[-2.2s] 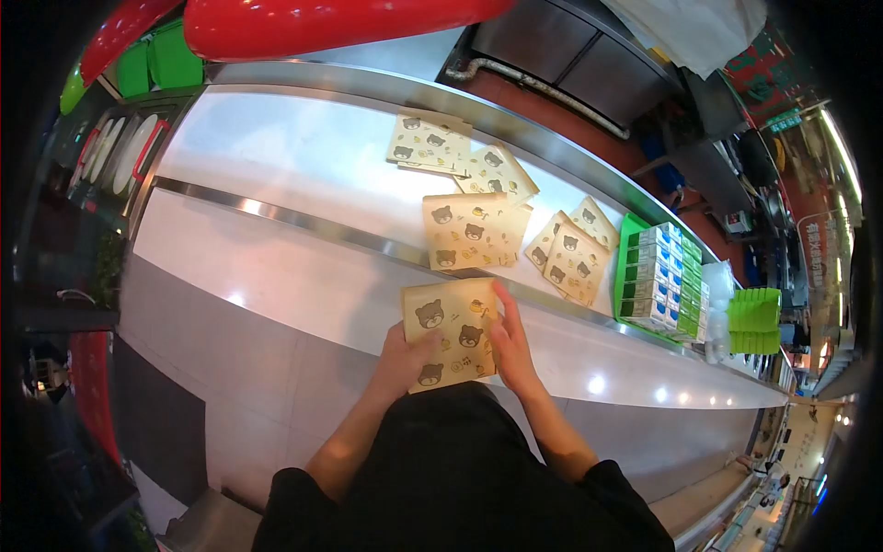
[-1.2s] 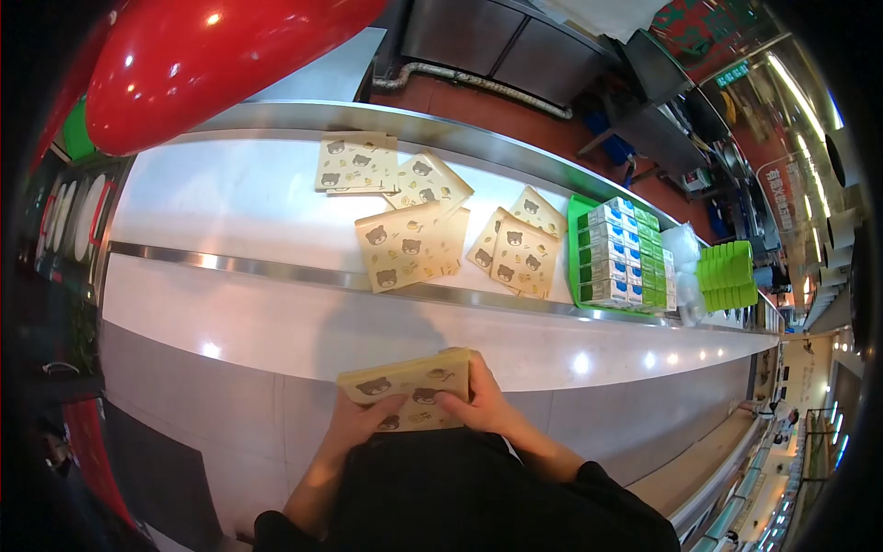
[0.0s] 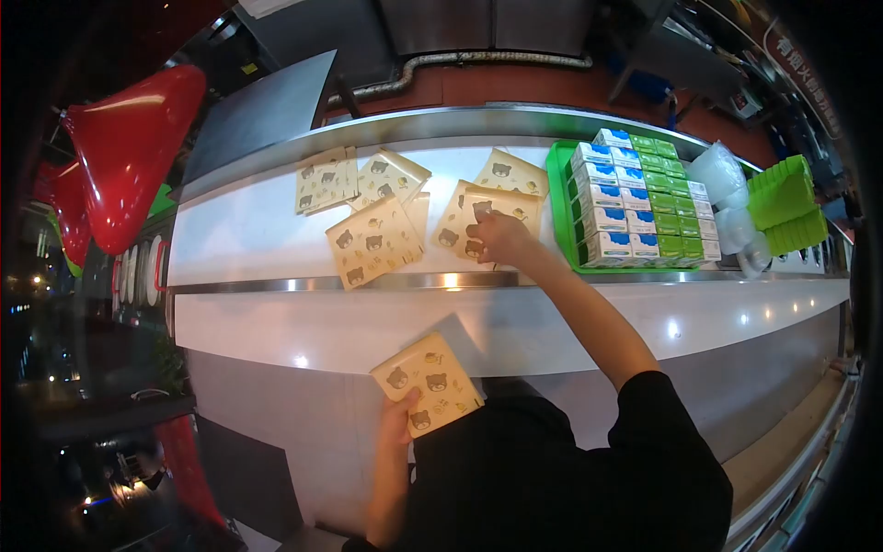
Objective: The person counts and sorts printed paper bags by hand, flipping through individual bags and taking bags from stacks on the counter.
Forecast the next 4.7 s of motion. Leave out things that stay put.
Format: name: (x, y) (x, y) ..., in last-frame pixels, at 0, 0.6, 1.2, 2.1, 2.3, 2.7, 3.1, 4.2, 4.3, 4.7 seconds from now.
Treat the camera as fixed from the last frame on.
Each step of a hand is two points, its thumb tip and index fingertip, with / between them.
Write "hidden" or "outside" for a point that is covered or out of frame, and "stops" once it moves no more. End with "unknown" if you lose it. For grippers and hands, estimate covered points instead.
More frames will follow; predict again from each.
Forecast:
stack of bear-print paper bags: (428, 384) (469, 381) (464, 380) (460, 388) (459, 387) (455, 386) (439, 385) (428, 373) (426, 373) (418, 372)
left hand: (417, 390)/(412, 371) (459, 390)/(455, 372) (454, 389)/(448, 370) (450, 396)/(444, 378) (449, 396)/(444, 377) (445, 395)/(439, 376) (430, 393)/(423, 375) (419, 382)/(414, 363) unknown
right hand: (480, 258)/(477, 237) (481, 253)/(480, 239) (487, 247)/(489, 246) (482, 259)/(485, 249) (482, 258)/(484, 246) (473, 258)/(458, 248) (472, 258)/(461, 250) (464, 256)/(458, 243) (465, 255)/(460, 245) (464, 248)/(459, 248)

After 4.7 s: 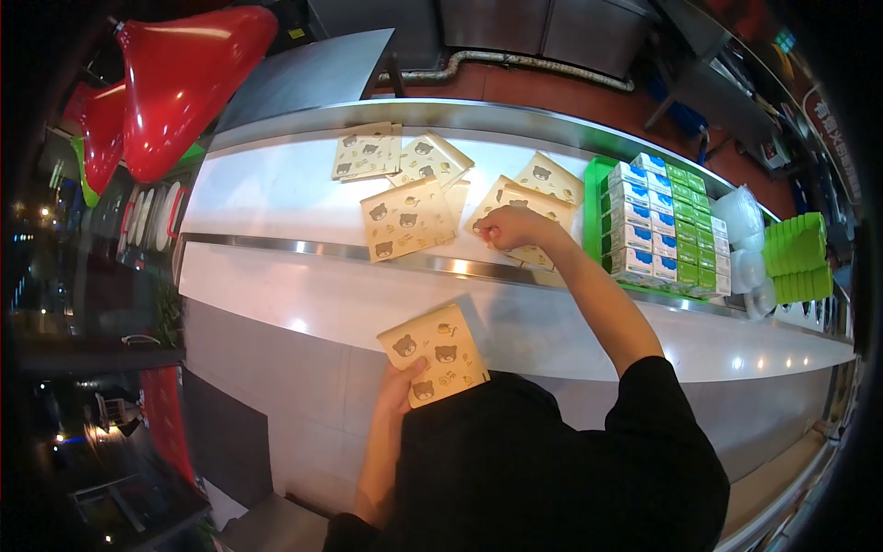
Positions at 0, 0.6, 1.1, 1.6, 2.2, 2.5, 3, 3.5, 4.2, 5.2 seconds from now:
stack of bear-print paper bags: (435, 353) (388, 349) (365, 333) (353, 329) (346, 331) (335, 315) (347, 297) (363, 322) (365, 334) (359, 323)
bear-print paper bag: (403, 219) (403, 219) (400, 216) (401, 218) (403, 218) (367, 245) (368, 289) hidden hidden hidden
left hand: (425, 361)/(422, 343) (378, 356)/(377, 339) (354, 336)/(358, 324) (343, 331)/(349, 319) (335, 333)/(342, 321) (325, 316)/(336, 308) (328, 292)/(345, 284) (349, 319)/(358, 319) (356, 334)/(362, 328) (349, 330)/(357, 318)
right hand: (498, 239)/(493, 240) (372, 265)/(368, 249) (365, 265)/(363, 245) (367, 263)/(361, 243) (367, 252)/(364, 243) (349, 273)/(343, 264) (339, 356)/(331, 343) (375, 317)/(392, 288) (391, 329)/(401, 308) (387, 333)/(391, 317)

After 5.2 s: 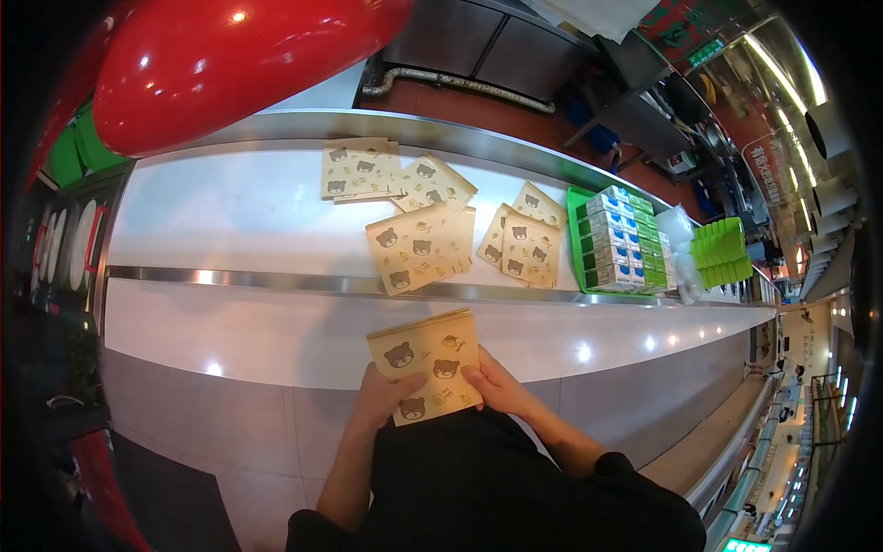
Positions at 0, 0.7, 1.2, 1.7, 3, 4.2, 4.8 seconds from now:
stack of bear-print paper bags: (426, 366) (496, 384) (575, 418) (568, 433) (526, 350) (457, 346) (479, 342)
left hand: (425, 375)/(423, 360) (503, 400)/(489, 381) (550, 436)/(535, 411) (564, 440)/(555, 425) (512, 372)/(499, 334) (439, 362)/(432, 332) (460, 358)/(455, 328)
right hand: (465, 369)/(455, 352) (536, 373)/(528, 369) (590, 408)/(584, 393) (587, 433)/(577, 421) (528, 392)/(518, 390) (520, 275)/(523, 262) (518, 277)/(526, 267)

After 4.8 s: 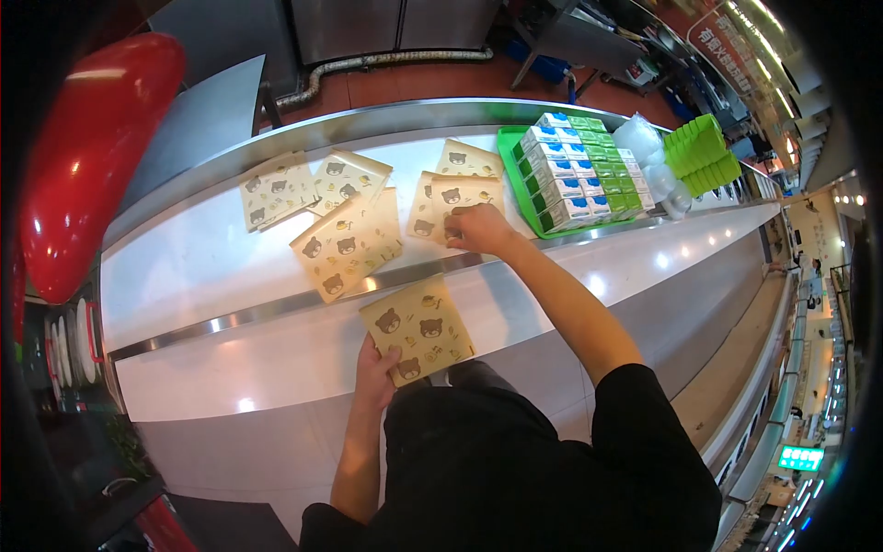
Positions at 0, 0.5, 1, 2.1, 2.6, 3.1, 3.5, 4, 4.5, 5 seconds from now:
stack of bear-print paper bags: (418, 328) (418, 330) (419, 332) (396, 365) (398, 375) (387, 377) (375, 381) (361, 382) (348, 383) (360, 375)
right hand: (452, 245)/(458, 232) (453, 239)/(458, 230) (470, 229)/(474, 226) (419, 359)/(416, 321) (422, 370)/(417, 345) (413, 373)/(405, 347) (399, 374)/(394, 345) (386, 379)/(379, 349) (376, 379)/(368, 350) (384, 375)/(375, 342)

